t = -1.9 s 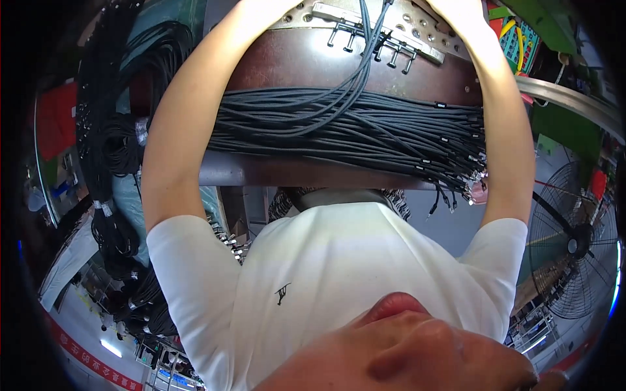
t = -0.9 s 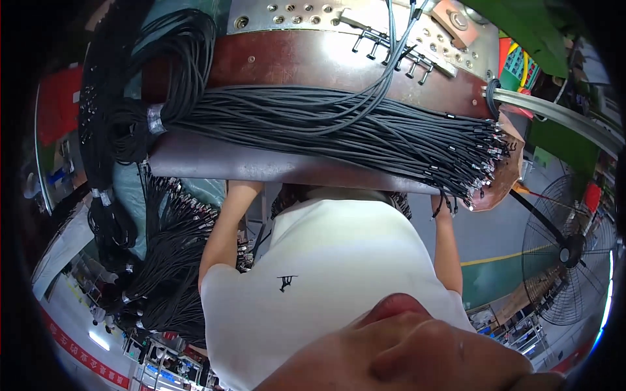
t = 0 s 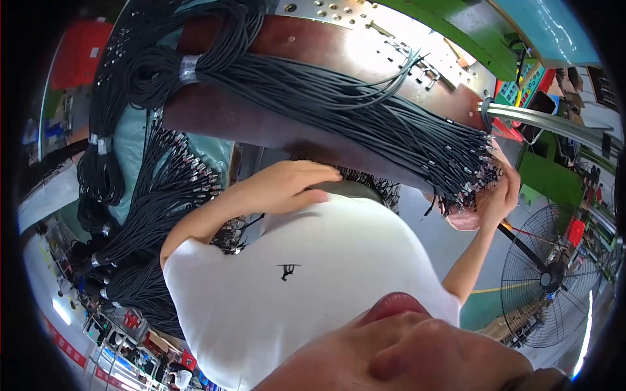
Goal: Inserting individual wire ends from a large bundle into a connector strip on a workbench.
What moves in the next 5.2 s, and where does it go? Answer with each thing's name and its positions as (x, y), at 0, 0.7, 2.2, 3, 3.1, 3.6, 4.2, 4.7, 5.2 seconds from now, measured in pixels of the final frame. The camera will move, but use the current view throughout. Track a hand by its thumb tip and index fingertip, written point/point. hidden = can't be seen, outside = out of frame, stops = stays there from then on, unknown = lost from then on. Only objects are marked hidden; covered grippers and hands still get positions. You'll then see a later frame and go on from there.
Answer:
metal connector strip: (416, 57) (416, 57) (416, 57) (422, 97) (419, 92) (418, 97) (422, 93) (421, 96) (427, 97)
small bunch of black cables: (381, 93) (351, 76) (368, 81) stops
small bunch of black cables: hidden hidden (448, 137) (386, 131) (379, 122) (393, 134) (399, 132) (413, 138) (427, 143)
left hand: (323, 199)/(332, 176) (279, 86)/(284, 64) (459, 147)/(456, 157) (392, 118)/(402, 122) (382, 106)/(395, 108) (395, 102)/(407, 121) (413, 105)/(428, 134) (417, 100)/(429, 116) (432, 120)/(437, 140)
right hand: (496, 174)/(496, 162) (438, 155)/(460, 118) (436, 151)/(438, 145) (432, 102)/(432, 95) (422, 96)/(423, 87) (416, 106)/(417, 96) (423, 109)/(422, 92) (440, 106)/(437, 98) (442, 110)/(444, 100)

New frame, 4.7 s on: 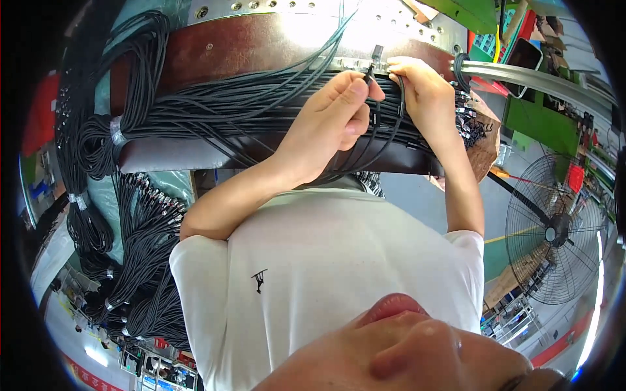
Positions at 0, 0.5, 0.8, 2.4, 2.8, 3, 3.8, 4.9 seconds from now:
metal connector strip: (377, 67) (382, 70) (381, 70) (361, 66) (361, 66) (361, 66) hidden hidden
metal connector strip: hidden hidden hidden outside (325, 2) (351, 3) (357, 13) (357, 13)
small bunch of black cables: (308, 66) (308, 66) (308, 66) (115, 96) (296, 43) (52, 111) hidden hidden
small bunch of black cables: (364, 132) (381, 137) (379, 150) (331, 167) (331, 167) (331, 167) (319, 56) (333, 63)
black plastic molding runner: hidden hidden hidden hidden (321, 14) (350, 12) (364, 23) (364, 23)
left hand: (364, 82)/(384, 96) (388, 102)/(399, 125) (368, 115)/(362, 116) (69, 69)/(76, 68) (291, 47)/(294, 73) unknown
right hand: (402, 75)/(397, 67) (404, 82)/(402, 70) (419, 84)/(414, 75) outside outside (383, 14)/outside outside outside

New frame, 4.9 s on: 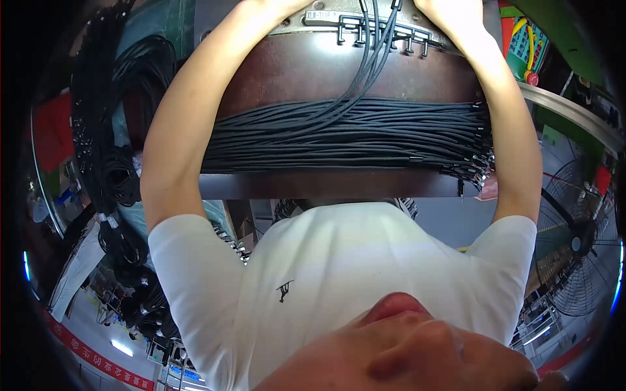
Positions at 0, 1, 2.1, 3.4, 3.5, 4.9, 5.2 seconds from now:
metal connector strip: (374, 24) (374, 24) (374, 24) (374, 24) (374, 24) (434, 69) (396, 85)
small bunch of black cables: (360, 83) (356, 87) (356, 87) (271, 63) (269, 62) (288, 79) (288, 79)
small bunch of black cables: hidden hidden hidden (309, 106) (315, 104) (407, 149) (385, 141)
left hand: outside (270, 181)/(270, 176) (339, 234)/(352, 194) (276, 112)/(274, 101) (272, 113)/(272, 102) (416, 150)/(428, 167) (391, 139)/(405, 140)
right hand: outside (442, 188)/(444, 174) (516, 134)/(520, 119) (343, 120)/(358, 98) (353, 118)/(370, 100) (411, 66)/(404, 48) (421, 81)/(413, 70)

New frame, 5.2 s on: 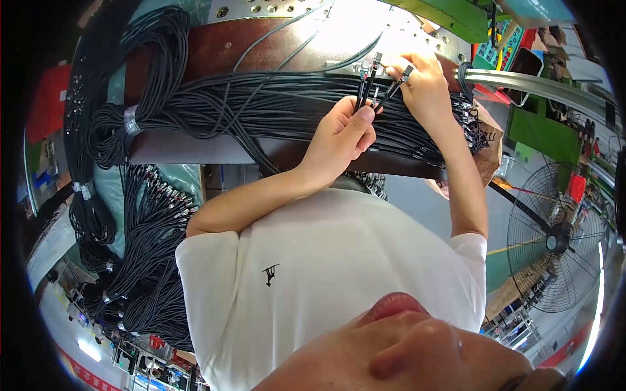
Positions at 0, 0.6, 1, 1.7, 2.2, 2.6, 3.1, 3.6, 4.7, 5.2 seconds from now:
metal connector strip: (377, 68) (380, 79) (375, 78) (381, 76) (384, 80) (386, 79) (382, 80) (388, 78) (379, 77) (379, 77)
small bunch of black cables: (274, 63) (274, 63) (274, 63) (274, 63) (274, 63) (274, 63) (274, 63) (274, 63) (343, 53) (308, 78)
small bunch of black cables: (364, 109) (353, 143) (343, 134) (361, 131) (371, 156) (367, 137) (374, 138) (385, 129) (354, 170) (354, 170)
left hand: (369, 104)/(382, 112) (351, 97)/(370, 123) (344, 97)/(364, 120) (355, 93)/(372, 104) (382, 122)/(390, 149) (355, 122)/(360, 143) (371, 131)/(374, 153) (394, 117)/(399, 142) outside (297, 39)/(292, 62)
right hand: (398, 70)/(392, 60) (375, 107)/(365, 93) (374, 87)/(365, 78) (390, 82)/(383, 73) (410, 79)/(407, 70) (413, 91)/(406, 81) (410, 95)/(406, 91) (428, 85)/(432, 76) outside (393, 14)/(394, 15)

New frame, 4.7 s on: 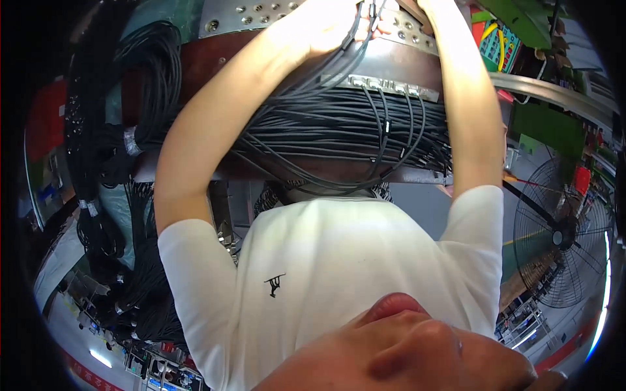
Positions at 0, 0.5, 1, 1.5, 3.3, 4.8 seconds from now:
metal connector strip: hidden (360, 15) (368, 35) stops
metal connector strip: (381, 85) (381, 85) (364, 83) hidden hidden hidden
small bunch of black cables: (337, 59) (304, 88) hidden hidden hidden hidden
small bunch of black cables: (357, 183) (357, 183) (338, 184) (321, 78) (342, 94) (316, 77)
black plastic molding runner: hidden hidden (368, 50) (368, 50) (368, 50) (402, 70)
left hand: outside (287, 56)/(283, 81) (153, 73)/(174, 74) outside (238, 182)/(235, 176) (331, 132)/(311, 82)
right hand: outside (387, 14)/(388, 16) (387, 90)/(384, 75) outside (418, 177)/(424, 162) (426, 75)/(430, 63)

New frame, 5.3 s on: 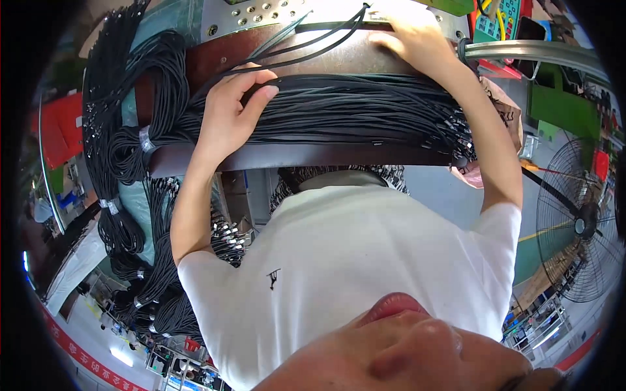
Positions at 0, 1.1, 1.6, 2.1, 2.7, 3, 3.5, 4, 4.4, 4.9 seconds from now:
metal connector strip: (352, 26) (381, 70) (368, 70) (373, 72) (370, 69) (375, 68) (372, 69) (385, 68) (390, 68) (391, 69)
small bunch of black cables: (284, 51) (308, 68) stops
small bunch of black cables: hidden (378, 106) (356, 115) (347, 131) (359, 129) (352, 126) (373, 134) (383, 123) (394, 136) (375, 157)
left hand: (271, 89)/(269, 77) (379, 105)/(396, 117) (353, 110)/(375, 126) (342, 108)/(364, 116) (362, 110)/(379, 126) (347, 103)/(381, 114) (380, 103)/(406, 127) (386, 132)/(402, 146) (406, 91)/(422, 126) (358, 88)/(375, 60)
right hand: (386, 32)/(386, 16) (407, 84)/(405, 69) (375, 91)/(370, 74) (363, 72)/(363, 67) (387, 74)/(381, 64) (386, 73)/(387, 67) (391, 69)/(385, 58) (410, 70)/(404, 66) (415, 100)/(408, 79) (418, 74)/(420, 68)

